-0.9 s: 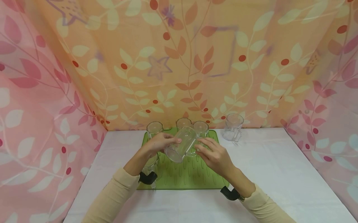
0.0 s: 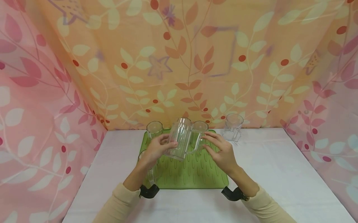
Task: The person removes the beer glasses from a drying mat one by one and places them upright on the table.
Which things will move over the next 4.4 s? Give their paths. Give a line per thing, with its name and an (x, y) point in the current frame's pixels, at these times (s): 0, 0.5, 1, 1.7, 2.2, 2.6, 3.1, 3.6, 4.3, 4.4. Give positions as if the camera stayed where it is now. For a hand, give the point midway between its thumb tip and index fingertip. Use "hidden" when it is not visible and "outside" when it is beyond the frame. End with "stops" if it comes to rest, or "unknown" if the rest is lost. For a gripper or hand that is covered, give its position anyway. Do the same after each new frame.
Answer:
clear glass beer mug: (180, 139) (181, 141) (181, 144) (182, 146) (183, 147) (184, 147) (185, 148) (187, 145) (204, 129) (206, 129)
left hand: (174, 139) (175, 143) (176, 145) (177, 149) (178, 150) (179, 151) (180, 151) (181, 149) (181, 152) (178, 151)
right hand: (202, 142) (204, 140) (204, 141) (201, 144) (201, 146) (201, 146) (202, 146) (205, 142) (223, 131) (225, 130)

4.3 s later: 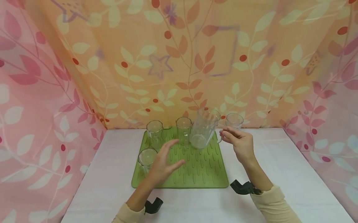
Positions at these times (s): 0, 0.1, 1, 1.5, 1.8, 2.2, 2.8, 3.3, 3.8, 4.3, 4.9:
clear glass beer mug: (204, 129) (206, 128) (231, 115) (245, 111) (254, 109) (262, 109) (256, 121) (250, 127) stops
left hand: (181, 151) (178, 151) (140, 151) (130, 159) (131, 165) (135, 173) (139, 177) stops
right hand: (223, 131) (226, 130) (249, 119) (262, 115) (269, 116) (277, 116) (269, 127) (262, 132) (258, 133) (257, 134) (259, 138)

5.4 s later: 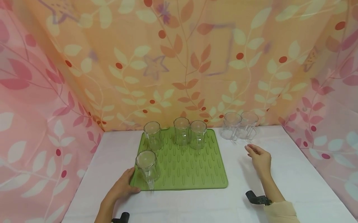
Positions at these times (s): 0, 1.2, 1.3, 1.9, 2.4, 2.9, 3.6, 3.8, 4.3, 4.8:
clear glass beer mug: (148, 167) (148, 167) (148, 167) (148, 167) (149, 167) (150, 166) (154, 164) (155, 164) (157, 163) (161, 162)
right hand: (248, 146) (175, 175) (171, 177) (149, 187) (147, 188) (153, 182) (163, 172) (165, 171) (169, 168) (174, 165)

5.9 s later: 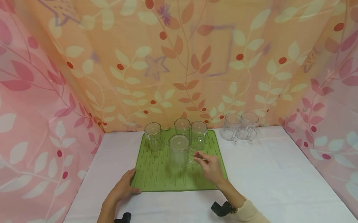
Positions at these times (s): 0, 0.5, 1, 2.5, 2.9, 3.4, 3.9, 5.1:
clear glass beer mug: (180, 153) (191, 152) (194, 153) (194, 150) (196, 144) (192, 139) (187, 139) (182, 145)
left hand: (137, 181) (137, 181) (137, 182) (136, 182) (137, 177) (147, 166) (158, 159) (169, 140)
right hand: (194, 157) (206, 156) (209, 157) (209, 155) (212, 152) (210, 148) (205, 148) (199, 155)

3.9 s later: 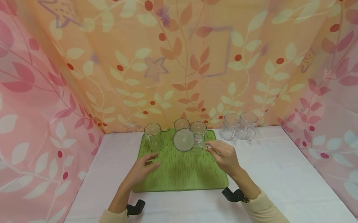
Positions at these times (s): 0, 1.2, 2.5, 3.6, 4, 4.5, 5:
clear glass beer mug: (186, 139) (181, 145) (176, 152) stops
left hand: (158, 159) (169, 140) (175, 145) (174, 147) (172, 146) (172, 147) (170, 148)
right hand: (205, 148) (198, 154) (193, 159) (190, 164) (190, 162) (192, 158) (194, 153)

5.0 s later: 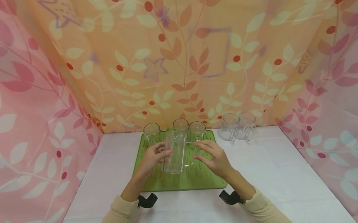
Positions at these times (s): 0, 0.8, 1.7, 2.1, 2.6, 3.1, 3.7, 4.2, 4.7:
clear glass beer mug: (175, 152) (175, 155) (178, 157) (179, 157) (179, 157) (180, 158) (180, 158) (181, 158) (183, 153)
left hand: (169, 148) (169, 150) (171, 154) (172, 154) (172, 155) (172, 155) (173, 156) stops
right hand: (193, 152) (197, 148) (196, 151) (196, 151) (196, 152) (197, 152) (196, 153) (197, 152) (201, 147)

